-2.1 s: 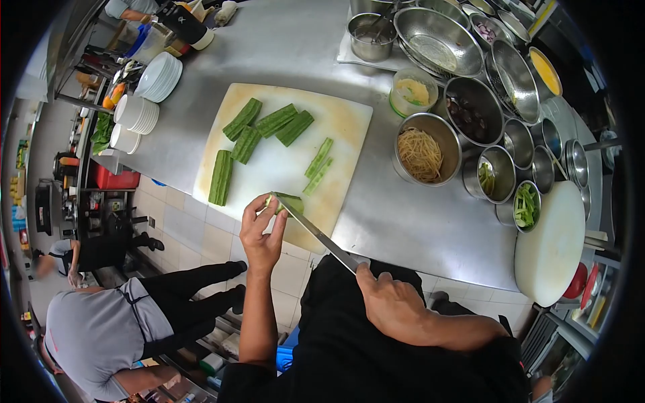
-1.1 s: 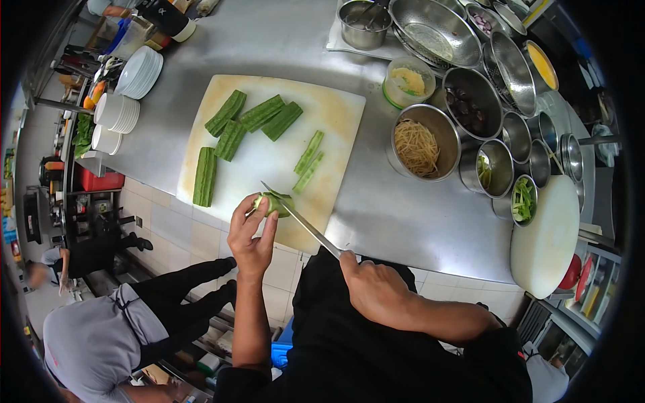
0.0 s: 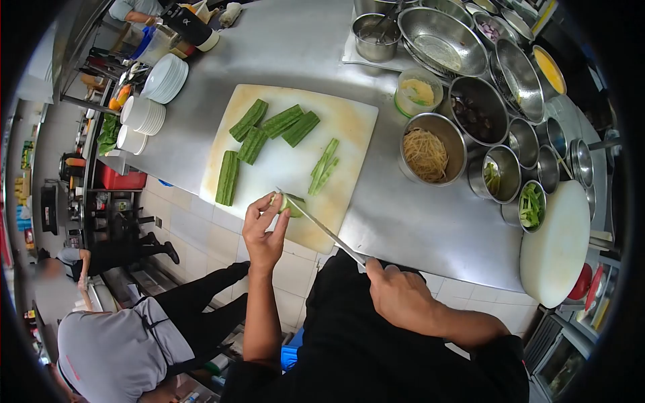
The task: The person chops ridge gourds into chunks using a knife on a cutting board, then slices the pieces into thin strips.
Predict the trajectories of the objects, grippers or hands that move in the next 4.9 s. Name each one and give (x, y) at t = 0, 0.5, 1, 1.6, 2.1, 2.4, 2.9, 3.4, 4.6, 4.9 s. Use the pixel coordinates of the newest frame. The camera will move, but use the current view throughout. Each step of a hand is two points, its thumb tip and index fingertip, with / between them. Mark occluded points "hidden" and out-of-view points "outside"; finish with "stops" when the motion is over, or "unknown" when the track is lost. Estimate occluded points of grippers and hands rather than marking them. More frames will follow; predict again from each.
large knife with yellow handle: (335, 239) (334, 245) (328, 243) (324, 235) (328, 229) (338, 219) (332, 242) (330, 243) (319, 227) (320, 225)
right hand: (376, 284)/(375, 265) (376, 292)/(375, 269) (365, 292)/(364, 271) (357, 279)/(358, 265) (358, 267)/(359, 257) (367, 257)/(370, 248) (374, 290)/(369, 264) (371, 294)/(367, 266) (353, 271)/(353, 259) (349, 261)/(350, 256)

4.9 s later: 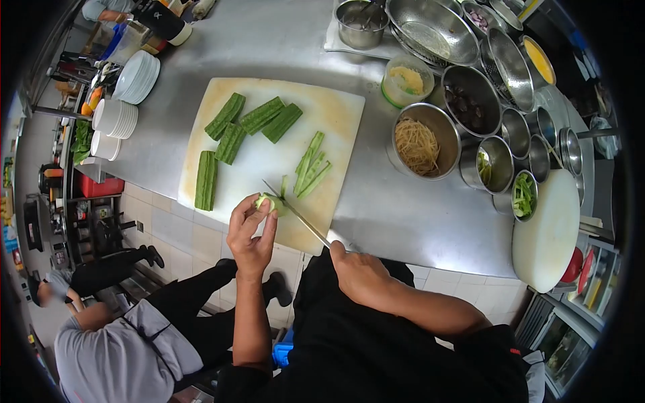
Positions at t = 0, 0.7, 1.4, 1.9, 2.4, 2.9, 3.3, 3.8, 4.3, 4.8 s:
large knife with yellow handle: (309, 227) (326, 235) (326, 245) (319, 239) (314, 229) (315, 221) (328, 242) (326, 247) (320, 241) (315, 233)
left hand: (273, 213)/(267, 200) (272, 212)/(262, 196) (273, 214)/(265, 197) (275, 214)/(267, 199) (274, 213)/(268, 199) (267, 215)/(253, 196) (272, 218)/(267, 198) stops
right hand: (343, 263)/(343, 257) (367, 282)/(369, 268) (375, 292)/(370, 268) (364, 285)/(361, 264) (357, 269)/(355, 260) (350, 254)/(351, 247) (371, 283)/(375, 274) (369, 289)/(370, 276) (360, 283)/(359, 269) (350, 275)/(351, 264)

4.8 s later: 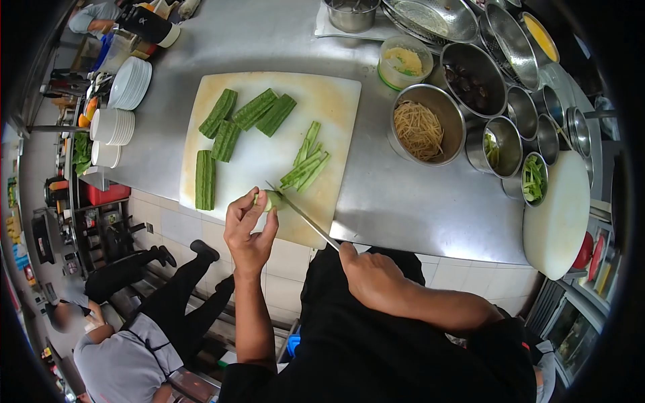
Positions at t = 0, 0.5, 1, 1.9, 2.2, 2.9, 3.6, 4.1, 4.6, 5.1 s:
large knife with yellow handle: (316, 228) (325, 219) (330, 245) (330, 250) (326, 248) (317, 237) (320, 226) (329, 238) (353, 258) (362, 272)
partly peeled ridge gourd chunk: (268, 200) (270, 213) (272, 215) (272, 215) (272, 215) (270, 214) (262, 216) (288, 238) (298, 238) (296, 234)
left hand: (271, 211)/(264, 191) (267, 227)/(258, 205) (273, 222)/(261, 209) (273, 222)/(261, 210) (275, 222)/(262, 210) (274, 222)/(262, 211) (264, 226)/(254, 211) (290, 248)/(271, 229) (299, 243)/(288, 234) (298, 244)/(288, 236)
right hand: (355, 269)/(355, 258) (360, 255)/(364, 245) (381, 284)/(376, 261) (385, 290)/(376, 265) (376, 288)/(370, 264) (362, 272)/(360, 260) (351, 254)/(354, 248) (363, 270)/(371, 260) (403, 288)/(397, 269) (415, 303)/(406, 280)

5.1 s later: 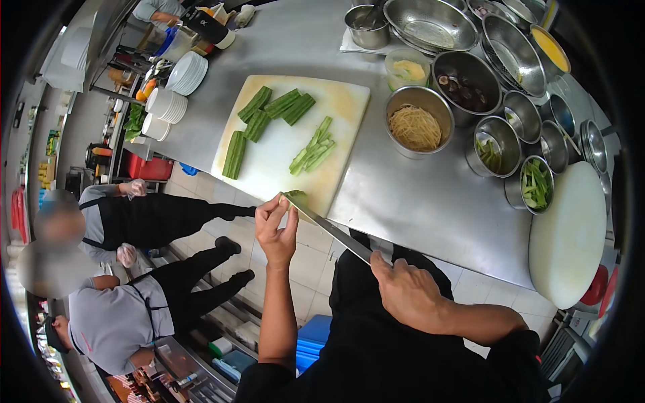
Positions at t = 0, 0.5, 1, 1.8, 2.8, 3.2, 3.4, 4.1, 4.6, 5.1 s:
large knife with yellow handle: (340, 236) (337, 236) (333, 229) (325, 215) (326, 192) (328, 214) (328, 219) (330, 221) (344, 198) (344, 212)
partly peeled ridge gourd chunk: (293, 199) (292, 200) (292, 197) (289, 195) (266, 200) (281, 201) stops
left hand: (294, 210)/(286, 198) (293, 212)/(284, 198) (294, 210)/(284, 197) (295, 210)/(286, 198) (261, 213)/(248, 200) (281, 211)/(274, 200) (290, 211)/(276, 200) (291, 216)/(273, 206) (262, 271)/(245, 260) (291, 216)/(273, 200)
right hand: (388, 281)/(381, 255) (382, 283)/(378, 256) (374, 269)/(374, 250) (364, 250)/(364, 237) (353, 221)/(360, 216) (363, 248)/(368, 240) (364, 251)/(368, 243) (364, 255)/(372, 245) (375, 236)/(386, 225) (369, 248)/(379, 231)

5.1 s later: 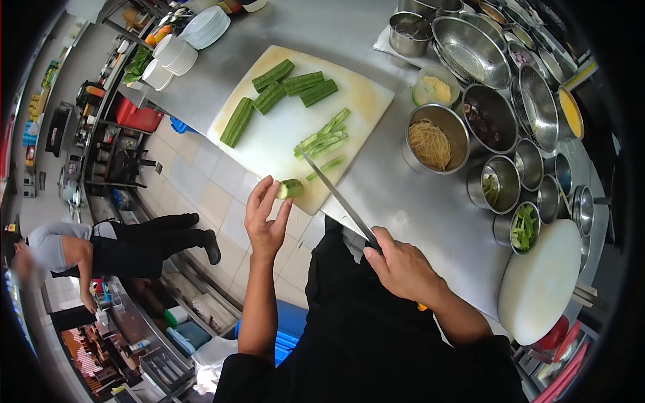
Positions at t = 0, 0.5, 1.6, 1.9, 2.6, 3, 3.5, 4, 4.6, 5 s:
large knife with yellow handle: (350, 210) (340, 224) (335, 235) (332, 235) (329, 232) (328, 229) (327, 224) (325, 217) (321, 208) (319, 204)
right hand: (369, 251)/(378, 236) (372, 269)/(374, 249) (377, 288)/(373, 256) (373, 290)/(368, 258) (365, 284)/(363, 255) (367, 277)/(364, 251) (367, 270)/(364, 245) (365, 258)/(362, 236) (359, 247)/(359, 230) (354, 240)/(355, 229)

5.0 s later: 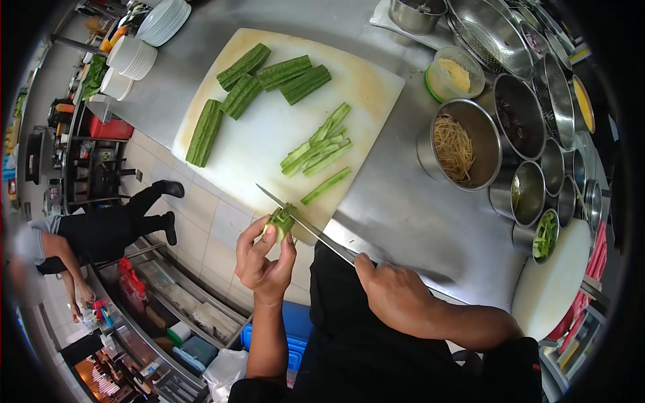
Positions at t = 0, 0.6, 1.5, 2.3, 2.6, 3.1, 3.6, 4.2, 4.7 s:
large knife with yellow handle: (322, 238) (337, 201) (351, 213) (332, 253) (327, 255) (328, 264) (326, 266) (319, 249) (316, 239)
partly peeled ridge gourd chunk: (281, 221) (262, 208) (270, 230) (268, 227) (271, 230) (271, 229) (271, 228) (269, 222) (269, 218)
left hand: (287, 233)/(274, 226) (258, 219)/(239, 200) (192, 162)/(199, 113) (267, 220)/(248, 210) (267, 222)/(255, 212) stops
right hand: (370, 280)/(370, 266) (369, 245)/(376, 243) (377, 263)/(381, 249) (381, 296)/(377, 273) (383, 308)/(375, 271) (383, 318)/(372, 282) (376, 319)/(367, 282) (369, 301)/(364, 272) (363, 290)/(359, 263)

